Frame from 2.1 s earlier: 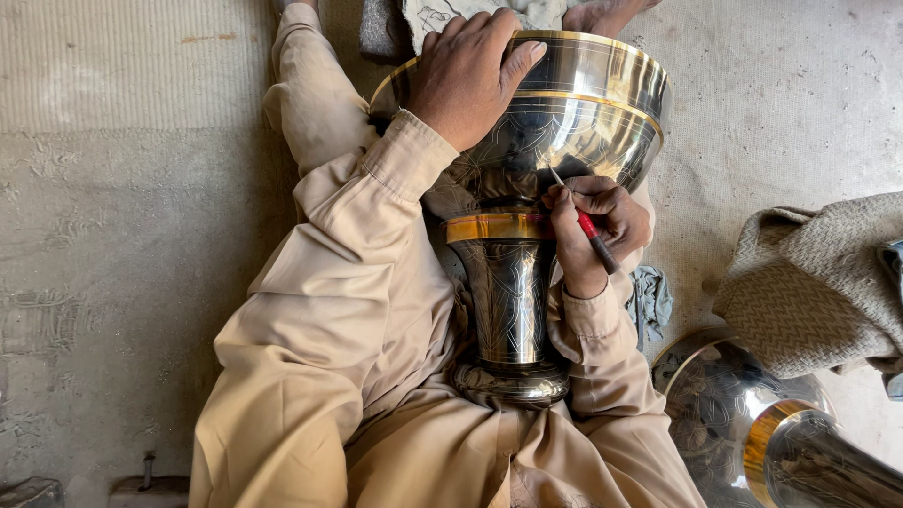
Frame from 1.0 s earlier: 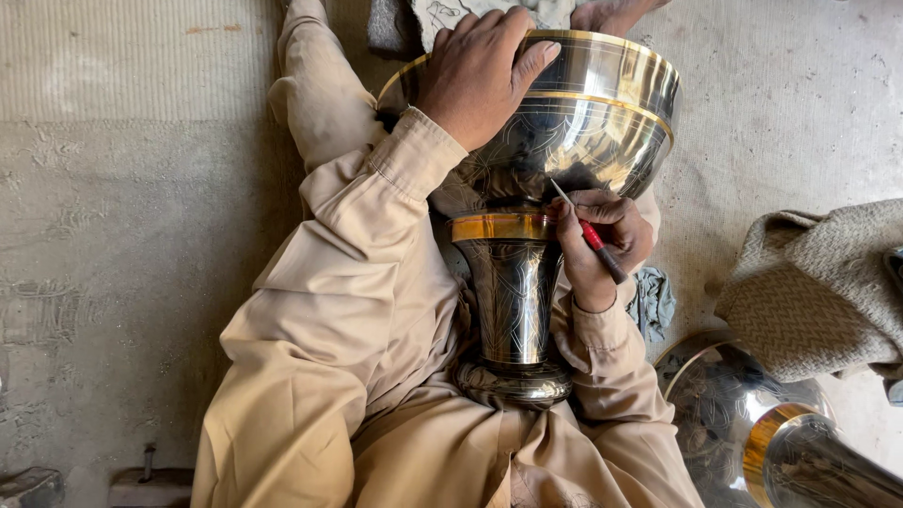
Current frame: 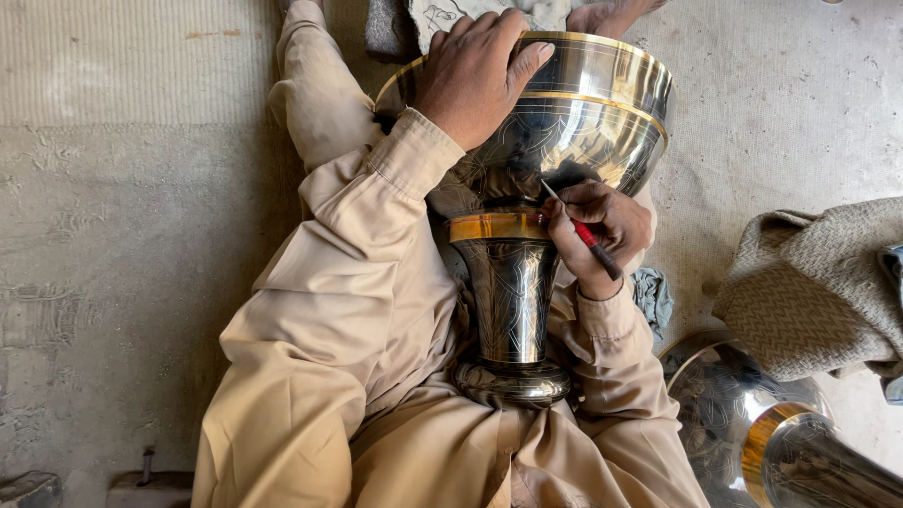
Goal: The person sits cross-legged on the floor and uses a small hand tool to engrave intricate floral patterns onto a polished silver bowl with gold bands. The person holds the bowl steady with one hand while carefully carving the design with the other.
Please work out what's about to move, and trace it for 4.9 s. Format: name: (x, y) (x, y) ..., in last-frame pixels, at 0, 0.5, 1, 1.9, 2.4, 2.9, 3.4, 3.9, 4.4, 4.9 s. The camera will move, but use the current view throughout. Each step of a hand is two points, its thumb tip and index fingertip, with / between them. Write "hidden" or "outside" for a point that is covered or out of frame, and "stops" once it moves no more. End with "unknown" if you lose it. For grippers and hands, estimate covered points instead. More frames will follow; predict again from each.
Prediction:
red-handled engraving tool: (584, 233) (571, 238) (557, 248) (610, 221) (598, 213) (606, 207) (611, 213) (612, 221) (617, 232) (615, 237)
right hand: (557, 200)/(574, 215) (546, 201)/(562, 217) (539, 216)/(557, 228) (585, 198)/(599, 199) (570, 187)/(584, 192) (575, 186)/(593, 189) (574, 191)/(588, 193) (581, 203)/(587, 205) (589, 211)/(587, 212) (590, 216)/(586, 211)

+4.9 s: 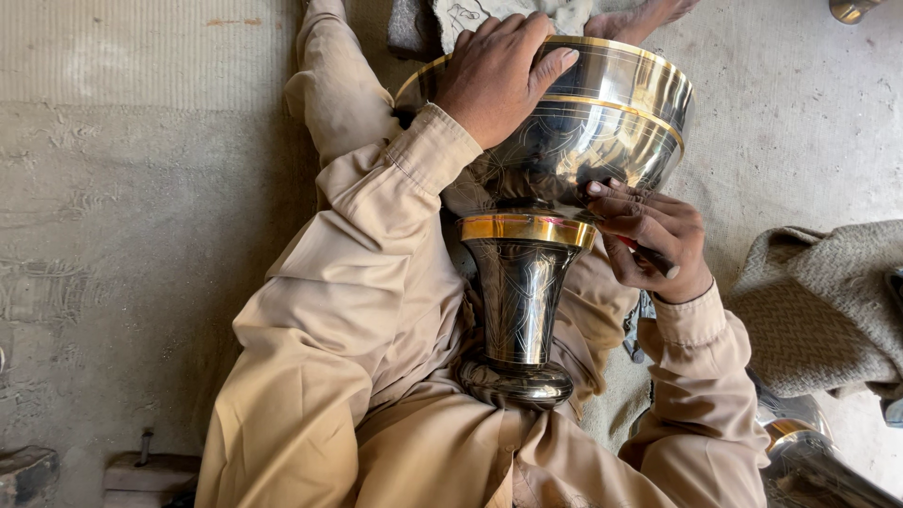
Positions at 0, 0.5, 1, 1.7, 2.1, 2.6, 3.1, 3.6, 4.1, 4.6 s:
red-handled engraving tool: (628, 243) (608, 294) (512, 315) (544, 309) (555, 302) (605, 290) (579, 287) (600, 203) (603, 182) (607, 181)
left hand: (570, 60)/(543, 43) (562, 56)/(536, 40) (476, 51)/(437, 65) (535, 71)/(526, 35) (462, 71)/(426, 76) (593, 53)/(521, 63) (589, 50)/(553, 36) (568, 81)/(542, 34) stops
right hand: (604, 221)/(600, 216) (568, 257)/(569, 267) (503, 317)/(491, 307) (520, 312)/(523, 309) (529, 307)/(534, 304) (575, 291)/(585, 288) (547, 280)/(556, 279) (572, 181)/(583, 183) (571, 163)/(583, 164) (569, 170)/(580, 164)

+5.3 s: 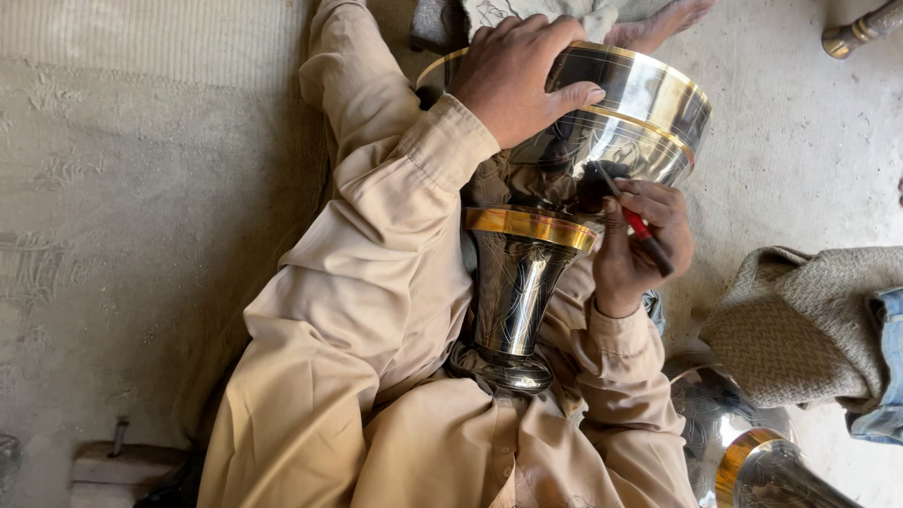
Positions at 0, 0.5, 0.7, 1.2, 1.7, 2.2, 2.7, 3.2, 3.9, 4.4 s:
red-handled engraving tool: (635, 222) (631, 216) (633, 217) (632, 221) (625, 224) (618, 227) (610, 225) (624, 221) (621, 197) (627, 197)
right hand: (610, 197)/(622, 204) (610, 184)/(623, 194) (610, 182)/(623, 194) (605, 187)/(617, 203) (607, 188)/(616, 203) (591, 195)/(608, 212) (590, 198)/(604, 208) (599, 199)/(610, 199) (591, 181)/(603, 178) (596, 187)/(602, 179)

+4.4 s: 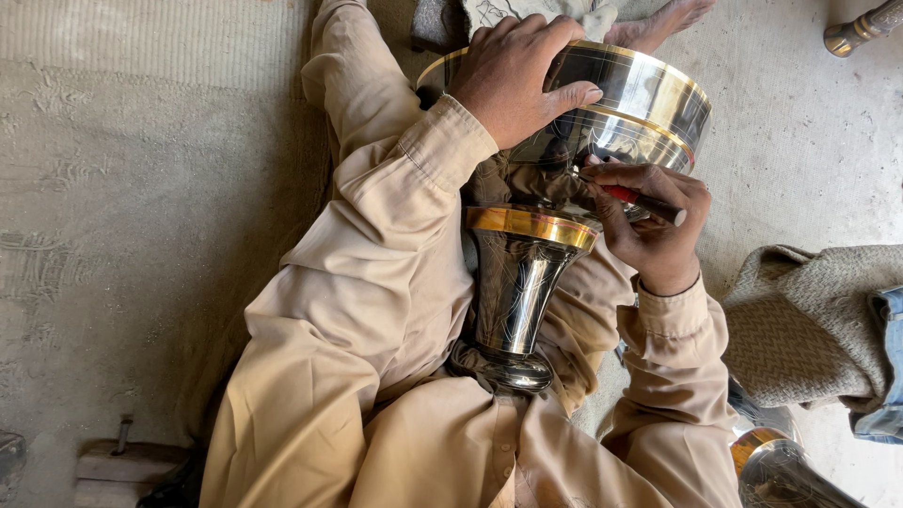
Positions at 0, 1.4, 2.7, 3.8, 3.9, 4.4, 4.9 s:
red-handled engraving tool: (628, 195) (630, 224) (598, 237) (602, 234) (603, 234) (589, 245) (579, 250)
right hand: (597, 185)/(602, 177) (610, 185)/(622, 202) (583, 200)/(593, 217) (582, 201)/(595, 216) (583, 202)/(596, 217) (567, 210)/(585, 228) (562, 210)/(576, 230)

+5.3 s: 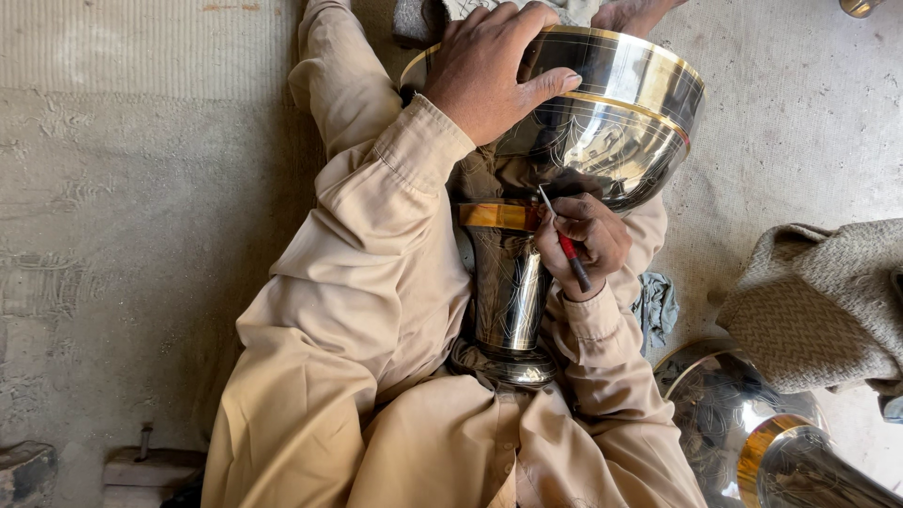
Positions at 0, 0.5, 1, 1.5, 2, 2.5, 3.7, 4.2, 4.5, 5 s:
red-handled engraving tool: (567, 246) (551, 248) (609, 230) (594, 223) (604, 220) (605, 225) (612, 239) (640, 274) (619, 288) (625, 291)
left hand: (575, 79)/(550, 22) (573, 79)/(549, 23) (575, 82)/(550, 27) (576, 78)/(552, 23) (576, 78)/(552, 25) (577, 78)/(554, 23) (578, 80)/(553, 26) (570, 82)/(546, 29) (577, 109)/(559, 18) (613, 75)/(567, 15)
right hand: (544, 208)/(566, 228) (533, 214)/(549, 230) (584, 207)/(597, 211) (572, 189)/(584, 199) (576, 187)/(588, 193) (576, 193)/(586, 198) (588, 212)/(591, 216) (609, 239)/(617, 247) (601, 275)/(608, 275) (610, 276)/(608, 271)

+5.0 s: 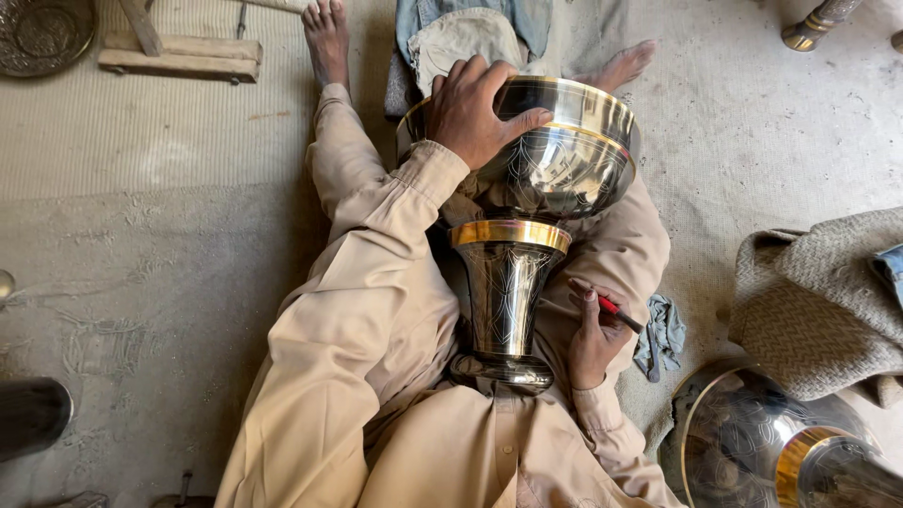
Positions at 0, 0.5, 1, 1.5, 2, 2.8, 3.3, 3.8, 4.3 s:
silver pedestal bowl with gold bands: (515, 198) (526, 180) (553, 160) (571, 154) (564, 148) (533, 200) (505, 229) (509, 228) (499, 223)
red-handled engraving tool: (610, 306) (616, 326) (672, 343) (696, 325) (679, 316) (576, 340) (553, 322) (548, 317) (539, 313)
left hand: (548, 123)/(508, 86) (569, 77)/(518, 47) (601, 40)/outside (569, 39)/(575, 11) (551, 15)/outside (500, 103)/(500, 80) (395, 130)/(418, 134) (411, 105)/(425, 120) (465, 111)/(472, 88)
right hand: (592, 294)/(592, 290) (604, 314)/(590, 304) (665, 323)/(654, 296) (693, 302)/(673, 285) (676, 296)/(656, 280) (565, 330)/(550, 309) (538, 320)/(521, 315) (528, 311)/(513, 306) (530, 303)/(515, 298)

